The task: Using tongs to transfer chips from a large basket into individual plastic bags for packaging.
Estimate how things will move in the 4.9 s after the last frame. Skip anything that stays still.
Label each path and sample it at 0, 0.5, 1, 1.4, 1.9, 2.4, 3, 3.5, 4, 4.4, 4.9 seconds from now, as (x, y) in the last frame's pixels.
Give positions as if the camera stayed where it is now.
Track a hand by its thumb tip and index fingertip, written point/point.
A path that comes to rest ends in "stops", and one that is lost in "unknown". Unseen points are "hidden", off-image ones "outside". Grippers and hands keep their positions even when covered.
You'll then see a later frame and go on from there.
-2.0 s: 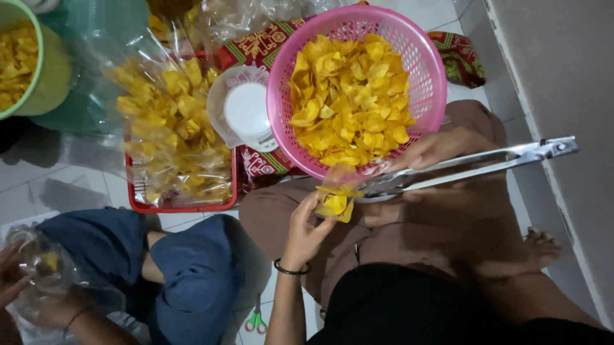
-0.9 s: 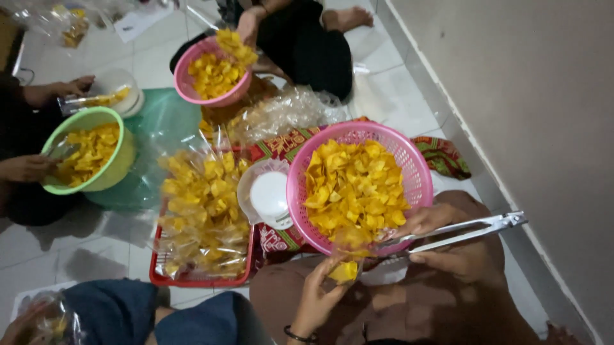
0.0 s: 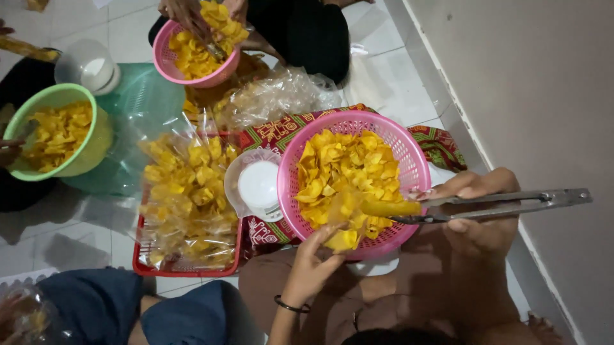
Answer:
metal tongs: (489, 206) (480, 209) (487, 205) (436, 192) (414, 205) (413, 204) (416, 204) (414, 208) (413, 209) (412, 209) (415, 200)
small clear bag of chips: (345, 223) (359, 223) (351, 213) (328, 202) (317, 181) (257, 166) (269, 173) stops
left hand: (341, 256)/(344, 224) (344, 254)/(346, 227) (342, 250)/(338, 219) (346, 230)/(335, 201) (331, 205)/(310, 190) (259, 171)/(247, 158) (251, 195)/(248, 191) (300, 231)/(281, 212) (301, 232)/(278, 215) (301, 233)/(280, 215) (299, 220)/(284, 210)
right hand: (455, 227)/(475, 196) (438, 235)/(450, 202) (444, 222)/(467, 189) (408, 198)/(427, 177) (390, 210)/(404, 198) (390, 211)/(405, 197) (391, 210)/(406, 198) (385, 212)/(399, 198) (390, 216)/(400, 195) (389, 215)/(400, 195) (384, 202)/(401, 189)

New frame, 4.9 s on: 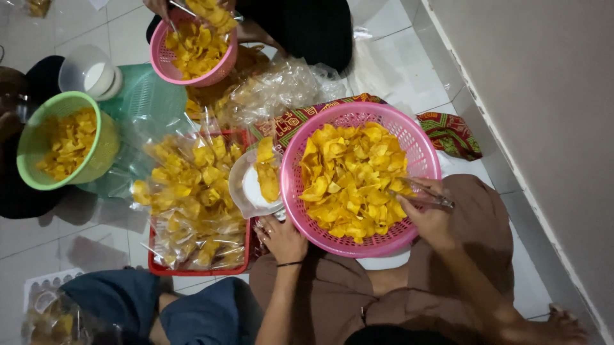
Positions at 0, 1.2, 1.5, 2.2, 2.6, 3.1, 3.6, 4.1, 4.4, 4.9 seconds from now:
metal tongs: (424, 195) (421, 191) (422, 192) (422, 188) (422, 191) (421, 191) (418, 191) (420, 187) (419, 191) (409, 194)
small clear bag of chips: (267, 170) (267, 170) (267, 170) (267, 170) (267, 170) (267, 170) (267, 170) (263, 190) (178, 184) (140, 246)
left hand: (307, 218)/(291, 208) (308, 240)/(282, 222) (304, 238)/(285, 225) (303, 243)/(286, 219) (304, 244)/(287, 221) (306, 272)/(297, 246) (253, 153)/(224, 138) (254, 176)/(249, 172) (151, 181)/(149, 185) (100, 246)/(98, 251)

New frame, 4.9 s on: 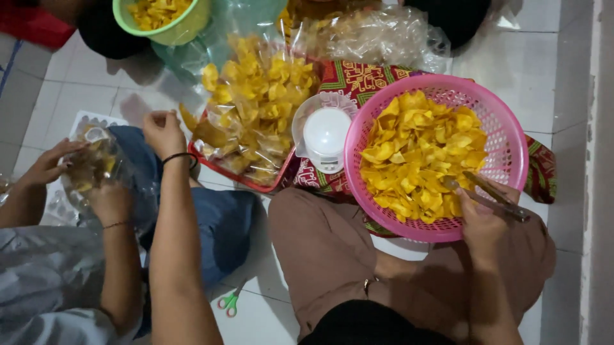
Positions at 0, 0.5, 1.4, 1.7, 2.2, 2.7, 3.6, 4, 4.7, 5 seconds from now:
metal tongs: (487, 196) (487, 194) (487, 197) (508, 208) (453, 217) (410, 228) (518, 154) (527, 155) (546, 159) (587, 156)
small clear bag of chips: (206, 127) (214, 140) (229, 131) hidden hidden hidden hidden hidden hidden hidden
empty clear plastic bag: hidden hidden hidden hidden hidden hidden hidden hidden (524, 155) (564, 139)
left hand: (170, 111)/(167, 116) (186, 126)/(183, 130) (242, 136)/(210, 126) (321, 164)/(294, 136) (418, 233)/(387, 176) (412, 237)/(394, 192) (379, 221)/(385, 205) stops
right hand: (461, 190)/(490, 182) (462, 189)/(488, 181) (461, 191)/(492, 184) (473, 209)/(514, 192) (455, 241)/(448, 193) (396, 255)/(408, 207) (502, 166)/(510, 168) (509, 174)/(508, 178) (526, 172)/(530, 169) (561, 166)/(561, 164)

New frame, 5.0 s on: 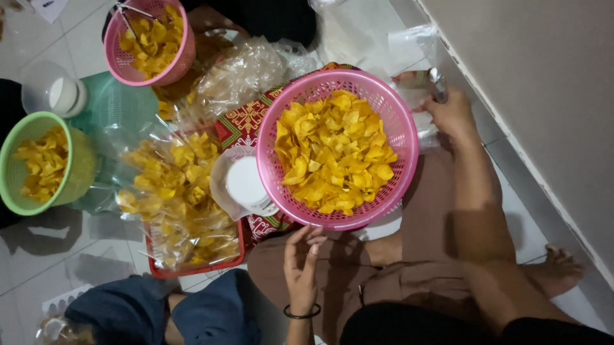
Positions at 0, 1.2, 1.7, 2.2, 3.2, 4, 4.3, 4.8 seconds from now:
metal tongs: (438, 84) (526, 89) (428, 120) (428, 125) (385, 194) (386, 191) (376, 212) (395, 190)
empty clear plastic bag: (415, 81) (442, 153) (449, 241) (373, 228) (350, 191) (317, 180) (310, 171) (316, 174)
spare clear plastic bags: hidden hidden (425, 110) (422, 109) (406, 106) stops
left hand: (317, 247)/(310, 227) (436, 206)/(436, 199) (436, 239)/(434, 242) (382, 246)/(391, 236) (357, 252)/(339, 204) (317, 201)/(319, 200) (319, 202)/(313, 186) (319, 210)/(328, 193)
right hand: (427, 103)/(429, 100) (503, 97)/(490, 82) (410, 118)/(413, 124) (434, 98)/(434, 99) (365, 211)/(366, 204) (376, 222)/(364, 179) (375, 228)/(360, 202) (371, 196)/(383, 204)

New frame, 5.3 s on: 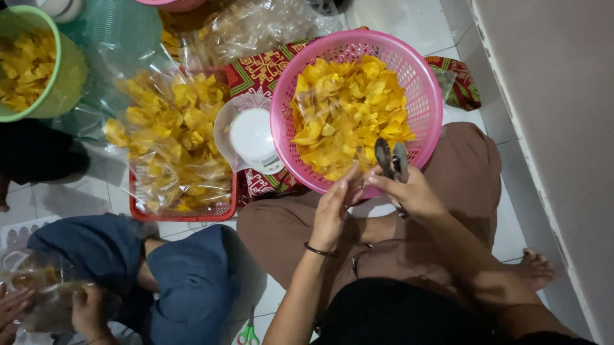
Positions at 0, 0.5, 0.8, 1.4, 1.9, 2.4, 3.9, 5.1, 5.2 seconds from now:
metal tongs: (394, 171) (404, 205) (431, 175) (452, 141) (469, 137) (390, 182) (368, 210) (369, 185) (370, 181)
empty clear plastic bag: (331, 139) (342, 165) (344, 165) (349, 166) (312, 121) (313, 135) (353, 206) (314, 156) (317, 154)
left hand: (344, 180)/(356, 164) (309, 166)/(330, 161) (292, 163)/(297, 147) (303, 169)/(304, 157) (310, 172)/(307, 155) (314, 174)/(299, 148) (338, 209)/(343, 183) (324, 160)/(321, 138) (328, 164)/(321, 140)
right hand: (369, 179)/(370, 175) (369, 207)/(376, 204) (406, 195)/(408, 191) (425, 151)/(434, 153) (436, 163)/(445, 114) (398, 213)/(383, 173) (379, 216)/(381, 208) (386, 204)/(375, 184) (385, 202)/(377, 184)

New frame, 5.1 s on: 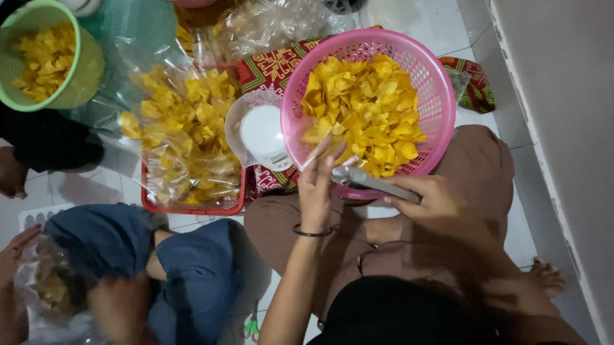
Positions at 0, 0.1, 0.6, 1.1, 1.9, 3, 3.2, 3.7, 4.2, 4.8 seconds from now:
metal tongs: (376, 185) (377, 181) (395, 148) (385, 174) (374, 161) (347, 178) (345, 194) (353, 169) (359, 170) (350, 197)
empty clear plastic bag: (321, 153) (324, 151) (335, 153) (335, 161) (342, 163) (331, 167) (336, 168) (345, 178) (355, 181) (339, 168)
left hand: (331, 158)/(329, 135) (335, 162)/(328, 137) (331, 162)/(339, 143) (326, 160)/(333, 141) (334, 173)/(336, 153) (329, 167)/(319, 159) (321, 168)/(310, 160) (349, 175)/(334, 159) (353, 171)/(350, 152) (333, 170)/(331, 157)
right hand: (392, 204)/(382, 184) (391, 202)/(383, 184) (399, 178)/(396, 160) (403, 197)/(399, 189) (385, 185)/(384, 169) (374, 202)/(375, 188) (372, 210)/(374, 197) (379, 190)/(382, 177) (372, 186)/(381, 178) (381, 208)/(376, 189)

